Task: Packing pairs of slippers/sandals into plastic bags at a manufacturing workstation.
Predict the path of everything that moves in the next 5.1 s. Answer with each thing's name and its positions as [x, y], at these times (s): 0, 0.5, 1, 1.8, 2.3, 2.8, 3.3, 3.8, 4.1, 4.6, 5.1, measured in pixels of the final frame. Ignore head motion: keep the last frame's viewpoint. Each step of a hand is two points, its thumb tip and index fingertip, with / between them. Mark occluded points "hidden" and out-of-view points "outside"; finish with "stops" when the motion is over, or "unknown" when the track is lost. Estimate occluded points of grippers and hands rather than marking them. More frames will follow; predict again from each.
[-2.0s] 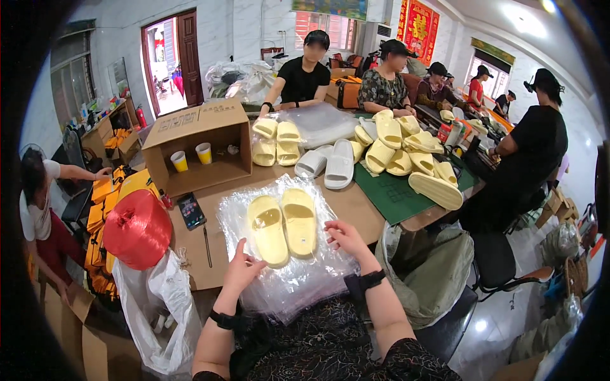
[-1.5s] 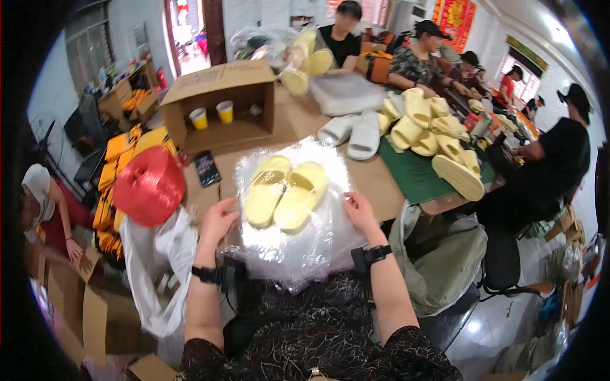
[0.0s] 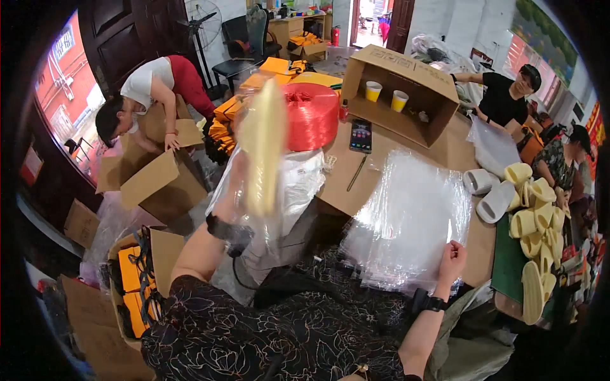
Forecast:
bagged pair of yellow slippers: [262, 152] [258, 188] [251, 212] stops
white woven sack: [276, 195] [276, 195] [267, 202] [265, 190] [260, 181] [262, 183] [259, 197] [261, 197] [272, 199] [273, 182] [273, 182]
left hand: [274, 159]/[282, 152] [252, 188]/[252, 191] [276, 248]/[280, 235] [253, 184]/[263, 185] [235, 146]/[237, 139] [250, 195]/[255, 187] [195, 247]/[203, 254] [282, 222]/[298, 239] [267, 220]/[281, 234] [200, 203]/[210, 208] [232, 187]/[220, 162]
right hand: [449, 246]/[452, 244] [449, 247]/[452, 245] [450, 246]/[453, 246] [450, 247]/[452, 246] [449, 250]/[453, 245] [287, 217]/[290, 196] [287, 219]/[283, 206] [285, 248]/[286, 245] [303, 254]/[302, 250] [338, 248]/[336, 230] [412, 250]/[412, 241]

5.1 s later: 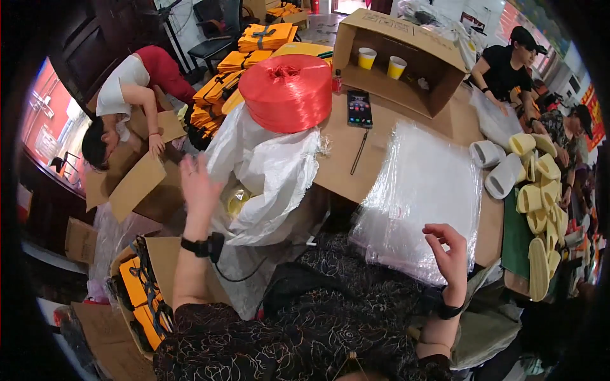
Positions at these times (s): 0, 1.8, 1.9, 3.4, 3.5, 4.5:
pair of white slippers: [498, 168] [494, 167] [493, 166] [422, 200] [431, 203] [417, 197]
left hand: [222, 182]/[206, 157] [407, 222]/[412, 194] [407, 224]/[412, 196] [407, 220]/[415, 195] [417, 226]/[426, 196] [410, 207]/[413, 190]
right hand: [426, 237]/[426, 228] [494, 168]/[509, 164] [491, 166]/[507, 163] [451, 191]/[452, 189] [433, 193]/[442, 186] [413, 220]/[427, 207]

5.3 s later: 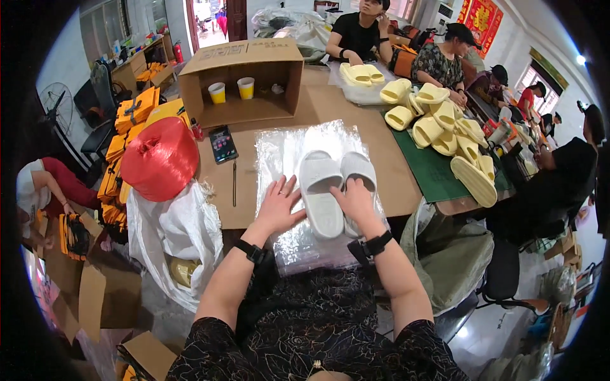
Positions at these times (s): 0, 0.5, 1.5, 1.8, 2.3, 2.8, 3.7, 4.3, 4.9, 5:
pair of white slippers: [336, 190] [400, 209] [409, 222] [408, 223] [372, 228] [347, 242] [315, 180] [316, 182] [316, 175] [320, 173]
right hand: [340, 187]/[349, 187] [408, 213]/[409, 216] [414, 224]/[409, 219] [414, 223]/[409, 220] [381, 239]/[384, 227] [352, 243]/[359, 240] [313, 225]/[319, 199] [360, 204]/[358, 193] [359, 195]/[357, 186] [362, 189]/[362, 182]

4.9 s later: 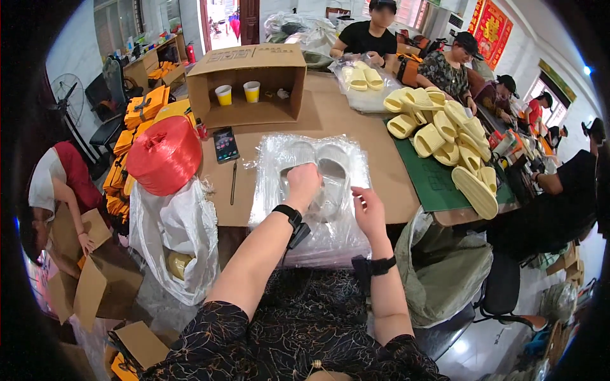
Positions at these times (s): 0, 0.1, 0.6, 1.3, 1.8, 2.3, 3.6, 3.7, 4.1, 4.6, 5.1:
pair of white slippers: [315, 179] [319, 177] [318, 178] [318, 177] [313, 176] [156, 191] hidden hidden hidden hidden [176, 249]
clear plastic bag: [310, 195] [313, 193] [314, 194] [315, 192] [310, 190] [166, 214] hidden hidden hidden hidden [176, 249]
left hand: [321, 175]/[312, 175] [324, 173]/[314, 174] [320, 176]/[311, 176] [321, 175]/[309, 174] [323, 173]/[320, 172] [173, 202]/[177, 193] [204, 255]/[202, 253] [200, 272]/[191, 272] [204, 290]/[201, 279] [193, 267]/[188, 270] [301, 208]/[305, 192]

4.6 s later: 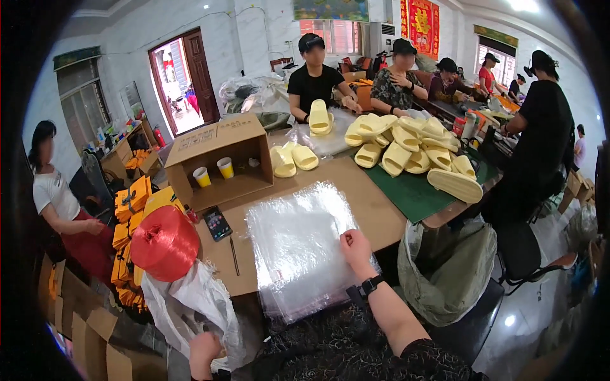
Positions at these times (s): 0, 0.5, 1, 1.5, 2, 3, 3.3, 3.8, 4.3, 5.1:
pair of yellow slippers: [456, 184] [456, 184] [456, 184] [456, 184] [454, 181] [424, 186] [399, 179] [357, 190] [353, 188] [379, 205]
left hand: [219, 340]/[215, 343] [299, 262]/[298, 247] [298, 262]/[293, 247] [297, 266]/[292, 251] [293, 267]/[290, 252] [292, 271]/[291, 253] [292, 272]/[290, 253] [296, 270]/[292, 253] [296, 266]/[291, 250] [300, 265]/[294, 250]
right hand: [343, 237]/[345, 238] [339, 243]/[342, 239] [336, 245]/[341, 238] [358, 226]/[356, 221] [436, 174]/[445, 168] [452, 175]/[455, 178] [430, 178]/[431, 181] [360, 208]/[370, 200] [360, 186]/[362, 175] [377, 203]/[385, 198]

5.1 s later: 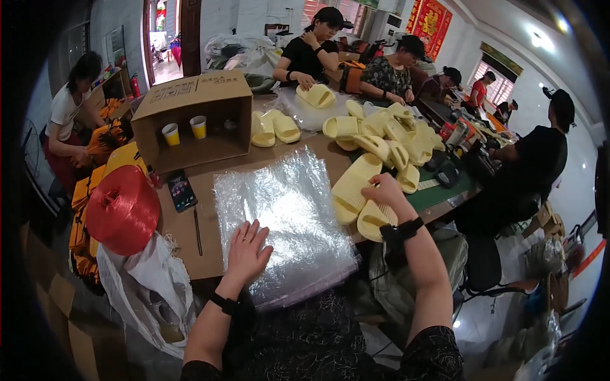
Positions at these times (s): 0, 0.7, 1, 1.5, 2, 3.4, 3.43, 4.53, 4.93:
pair of yellow slippers: [366, 197] [300, 213] [294, 215] [289, 211] [304, 212] [376, 241] [375, 241] [291, 261] [276, 222]
left hand: [270, 249]/[265, 230] [269, 247]/[263, 230] [270, 247]/[264, 231] [269, 247]/[262, 230] [269, 246]/[263, 227] [287, 260]/[285, 238] [286, 256]/[284, 237] [298, 262]/[311, 247] [290, 278]/[304, 261]
right hand: [362, 193]/[369, 188] [308, 200]/[307, 198] [287, 214]/[300, 200] [285, 208]/[290, 195] [303, 204]/[312, 207] [385, 239]/[382, 237] [383, 240]/[381, 238] [298, 257]/[295, 249] [274, 227]/[276, 220]

